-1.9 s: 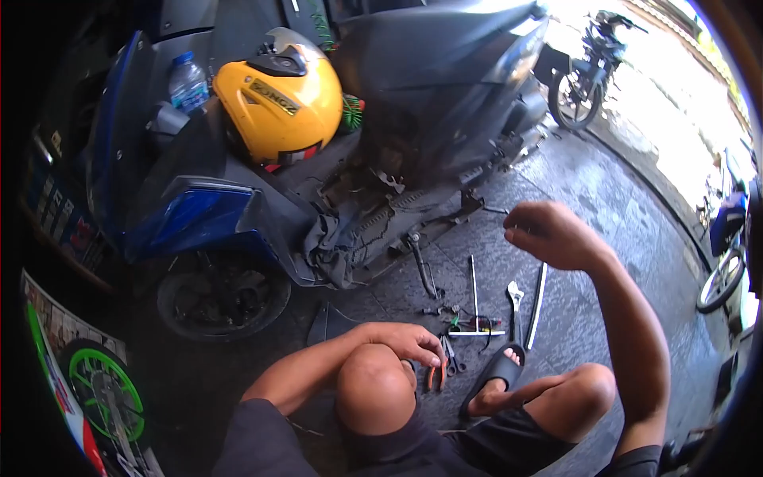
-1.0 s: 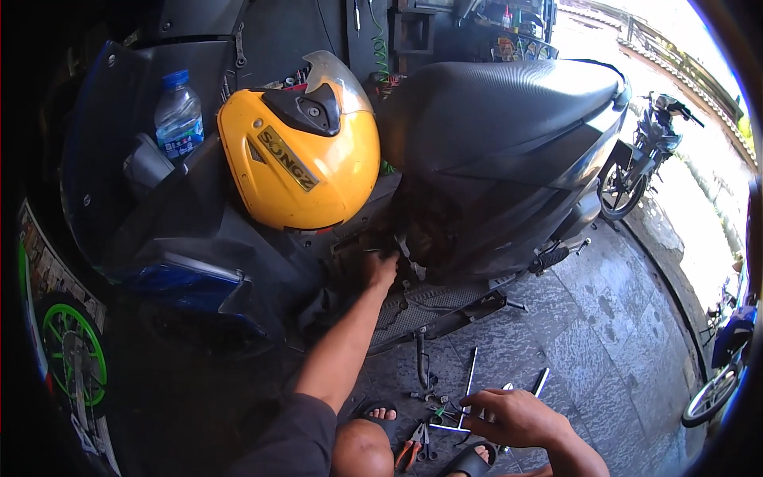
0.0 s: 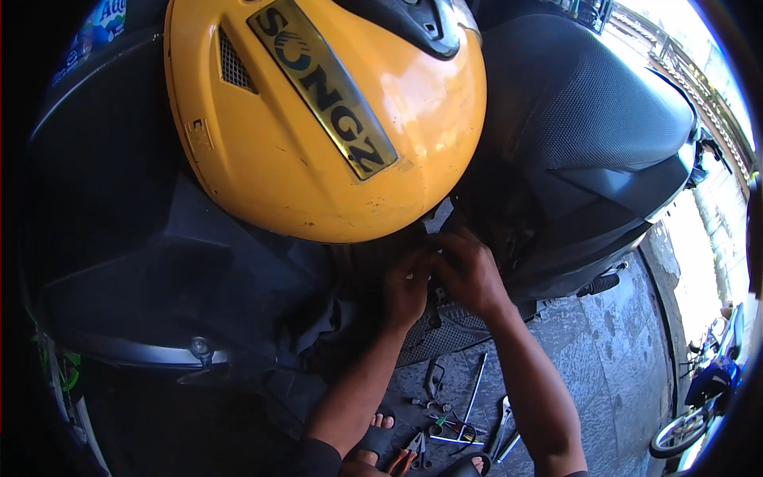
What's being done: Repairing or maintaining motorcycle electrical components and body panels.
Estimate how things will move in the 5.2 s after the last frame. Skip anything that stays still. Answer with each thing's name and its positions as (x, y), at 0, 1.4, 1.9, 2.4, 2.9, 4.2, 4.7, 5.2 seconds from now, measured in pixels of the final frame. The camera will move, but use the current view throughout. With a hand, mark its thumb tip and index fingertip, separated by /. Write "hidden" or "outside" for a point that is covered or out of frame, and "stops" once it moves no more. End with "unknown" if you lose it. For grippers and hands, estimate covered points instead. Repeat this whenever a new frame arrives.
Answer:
short green electrical wire: hidden hidden (446, 280) (420, 274) (410, 290) hidden hidden (433, 266)
left hand: (428, 260)/(432, 249) (422, 245)/(429, 256) (451, 282)/(453, 281) (410, 282)/(411, 272) (418, 291)/(420, 277) (419, 240)/(420, 237) (420, 240)/(419, 232) (433, 266)/(435, 262)
right hand: (440, 255)/(437, 237) (440, 260)/(437, 264) (471, 295)/(474, 297) (429, 306)/(435, 302) (426, 307)/(434, 294) (411, 232)/(421, 221) (423, 232)/(425, 218) (455, 284)/(457, 275)

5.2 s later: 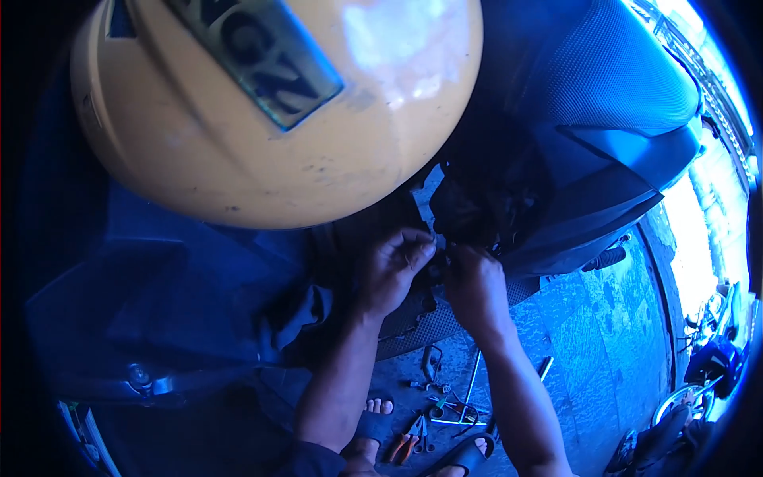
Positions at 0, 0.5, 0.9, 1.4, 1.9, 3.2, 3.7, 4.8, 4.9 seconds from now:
short green electrical wire: (426, 242) (418, 289) (410, 281) (410, 286) (428, 288) (424, 293) (420, 283) (427, 292) (423, 294)
black-handled scissors: (423, 436) (423, 436) (423, 436) (423, 436) (423, 436) (423, 436) (423, 436) (444, 450) (442, 447)
left hand: (426, 242)/(428, 238) (426, 291)/(428, 281) (424, 290)/(420, 268) (423, 292)/(416, 267) (437, 285)/(438, 278) (447, 277)/(447, 268) (448, 265)/(448, 254) (443, 272)/(445, 272) (441, 272)/(443, 273)
right hand: (451, 261)/(453, 250) (457, 286)/(461, 280) (459, 285)/(461, 281) (459, 287)/(460, 283) (461, 287)/(462, 283) (463, 285)/(466, 274) (447, 430)/(448, 432) (440, 458)/(454, 458) (445, 458)/(453, 458)

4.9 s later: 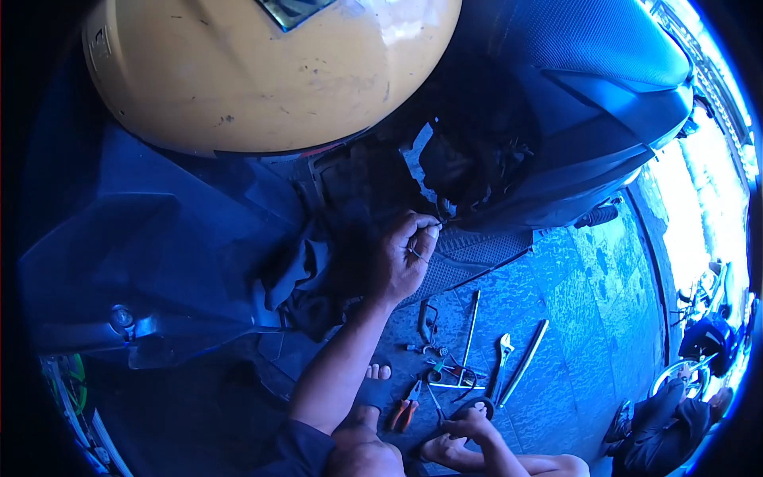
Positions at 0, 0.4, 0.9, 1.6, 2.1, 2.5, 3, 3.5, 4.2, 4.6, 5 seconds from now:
short green electrical wire: (416, 249) (410, 252) (412, 250) (408, 253) (424, 260) (422, 267) (421, 270) (427, 260) stops
black-handled scissors: (441, 414) (466, 281) (453, 252) (450, 252) (459, 250) (460, 259) (461, 261) (538, 300) (455, 288) (464, 271) (461, 267)
left hand: (433, 226)/(435, 227) (432, 232)/(436, 230) (436, 235)/(434, 238) (435, 240)/(435, 244) (455, 251)/(445, 245) (455, 261)/(444, 253) (454, 259)/(438, 259) (447, 257)/(433, 252) (442, 242)/(443, 240) (454, 254)/(450, 246) (450, 253)/(445, 253)
right hand: (445, 426)/(453, 425) (465, 323)/(484, 305) (469, 290)/(475, 275) (467, 284)/(477, 271) (469, 283)/(478, 269) (462, 288)/(478, 276) (450, 294)/(471, 287) (513, 303)/(506, 301) (440, 323)/(468, 310) (453, 309)/(476, 305) (454, 307)/(480, 300)

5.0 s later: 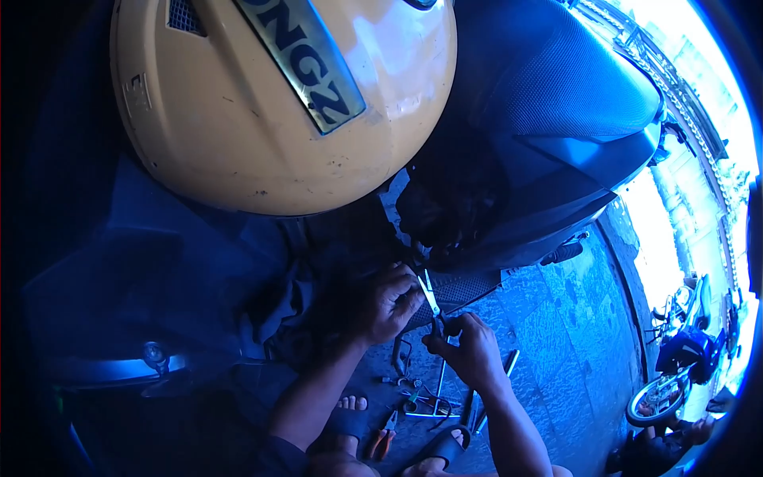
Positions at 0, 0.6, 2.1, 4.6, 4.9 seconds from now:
short green electrical wire: (399, 299) (396, 301) (413, 308) (340, 256) (336, 260)
black-handled scissors: (434, 308) (432, 306) (439, 304) (399, 426) (399, 426)
left hand: (423, 293)/(418, 293) (420, 294)/(418, 295) (429, 302)/(413, 302) (348, 258)/(361, 255) (349, 260)/(359, 256)
right hand: (427, 341)/(451, 334) (428, 338)/(447, 334) (427, 335)/(446, 332) (420, 291)/(439, 266) (401, 272)/(422, 249)

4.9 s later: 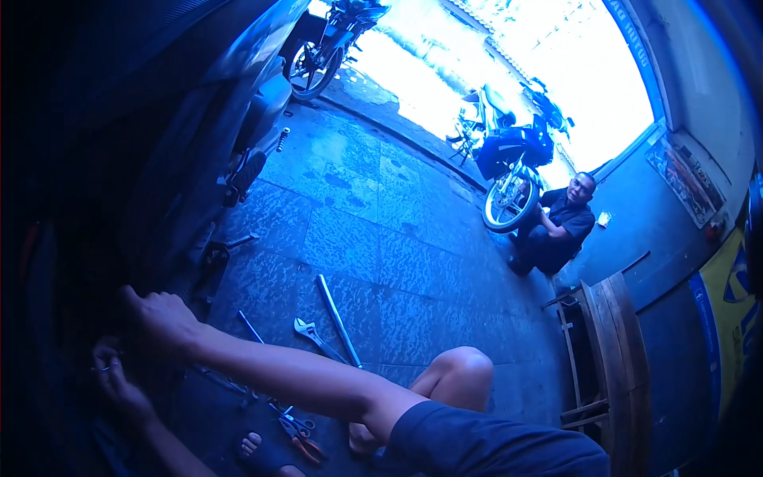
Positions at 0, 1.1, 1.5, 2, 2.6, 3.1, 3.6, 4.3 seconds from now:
short green electrical wire: (105, 366) (131, 353) (122, 338) (127, 345) (134, 346) stops
left hand: (109, 357)/(113, 344) (133, 345)/(125, 318) (125, 331)/(127, 325) (130, 329)/(130, 321) stops
right hand: (137, 330)/(133, 293) (143, 320)/(145, 311) (147, 317)/(148, 309) (149, 321)/(146, 314) (147, 323)/(141, 317) (144, 312)/(139, 301) (150, 302)/(128, 300) (143, 320)/(140, 309)

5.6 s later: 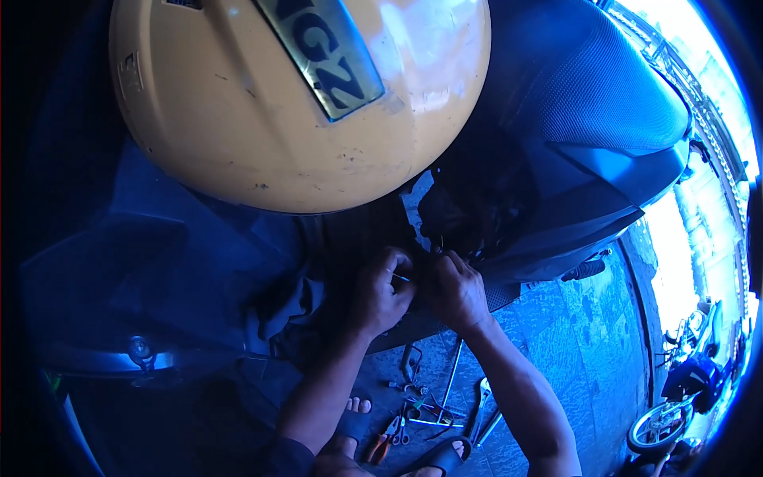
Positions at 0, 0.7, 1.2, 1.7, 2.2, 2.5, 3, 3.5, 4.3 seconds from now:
short green electrical wire: (402, 278) (403, 275) (402, 278) (369, 270) (359, 270) (347, 259) (366, 268) (387, 276) (398, 278)
left hand: (411, 282)/(410, 259) (420, 280)/(425, 264) (421, 281)/(430, 269) (400, 264)/(403, 256) (383, 258)/(382, 247) (374, 249)/(374, 239) (387, 252)/(390, 249) (414, 268)/(416, 267) (423, 271)/(423, 267)
right hand: (427, 279)/(437, 272) (430, 272)/(440, 268) (438, 285)/(440, 277) (421, 277)/(422, 264) (411, 267)/(415, 258) (400, 258)/(402, 248) (415, 243)/(413, 233) (445, 287)/(442, 271) (435, 282)/(438, 272)

